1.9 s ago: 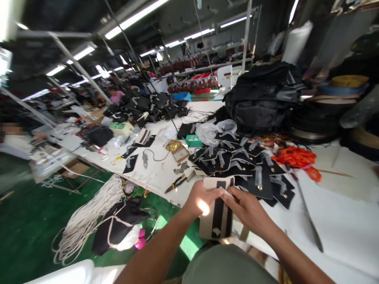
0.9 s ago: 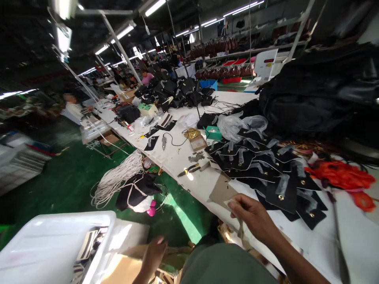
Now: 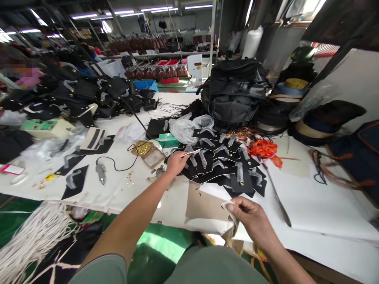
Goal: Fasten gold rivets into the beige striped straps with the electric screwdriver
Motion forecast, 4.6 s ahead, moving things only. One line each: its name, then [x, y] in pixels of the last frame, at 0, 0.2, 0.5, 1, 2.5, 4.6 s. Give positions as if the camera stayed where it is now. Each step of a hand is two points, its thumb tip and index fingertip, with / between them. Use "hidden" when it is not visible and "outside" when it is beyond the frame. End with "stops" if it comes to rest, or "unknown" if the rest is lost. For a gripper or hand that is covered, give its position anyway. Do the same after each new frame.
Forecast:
beige panel with black stripes: [189, 154] [189, 173] [200, 225] [218, 228] [219, 192] hidden
small beige cloth strip: [230, 215] [214, 200] [203, 205] [223, 205] [259, 213] [226, 220]
left hand: [187, 156]/[189, 156] [184, 165]/[184, 165] [190, 195]/[188, 190] [229, 212]/[217, 198] [232, 209]/[223, 197] [178, 235]/[177, 233]
right hand: [229, 205]/[230, 214] [214, 195]/[218, 204] [202, 204]/[209, 210] [221, 206]/[226, 213] [257, 206]/[257, 213] [223, 208]/[223, 212]

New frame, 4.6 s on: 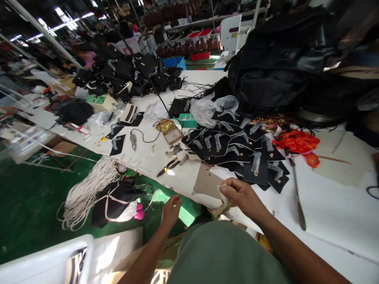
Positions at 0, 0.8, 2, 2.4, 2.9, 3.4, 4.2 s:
beige panel with black stripes: hidden [209, 144] [228, 193] [240, 197] [239, 195] [219, 184] [223, 182]
small beige cloth strip: [223, 198] [235, 186] [233, 188] [243, 189] [241, 193] [240, 195] [240, 198]
left hand: [182, 199]/[182, 198] [212, 151]/[215, 147] [214, 168]/[211, 171] [226, 180]/[222, 186] [240, 187]/[235, 179] [210, 166]/[206, 162] [226, 197]/[226, 182]
right hand: [221, 187]/[222, 191] [236, 175]/[238, 189] [235, 185]/[236, 193] [247, 186]/[245, 195] [242, 192]/[246, 205] [220, 241]/[217, 250] [241, 191]/[242, 204]

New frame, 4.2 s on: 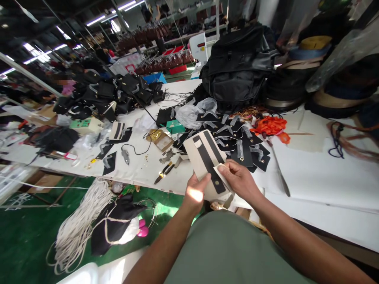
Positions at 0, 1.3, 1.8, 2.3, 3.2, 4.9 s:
beige panel with black stripes: [207, 164] [198, 166] hidden hidden hidden hidden
beige panel with black stripes: hidden hidden hidden hidden [183, 137] [212, 174]
small beige cloth strip: [221, 172] hidden hidden [209, 190] [208, 155] [217, 161]
left hand: [210, 173]/[211, 165] [213, 180]/[208, 175] unknown

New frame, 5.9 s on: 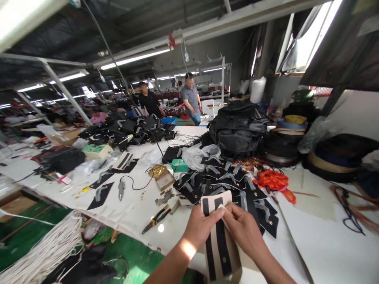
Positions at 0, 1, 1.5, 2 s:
beige panel with black stripes: [220, 237] [197, 208] [197, 212] [205, 210]
small beige cloth strip: [222, 209] [215, 209] stops
left hand: [225, 210]/[224, 205] [197, 186]/[198, 187] [200, 198]/[201, 195] [206, 220]/[214, 221]
right hand: [222, 209]/[226, 223] [210, 211]/[214, 221] unknown

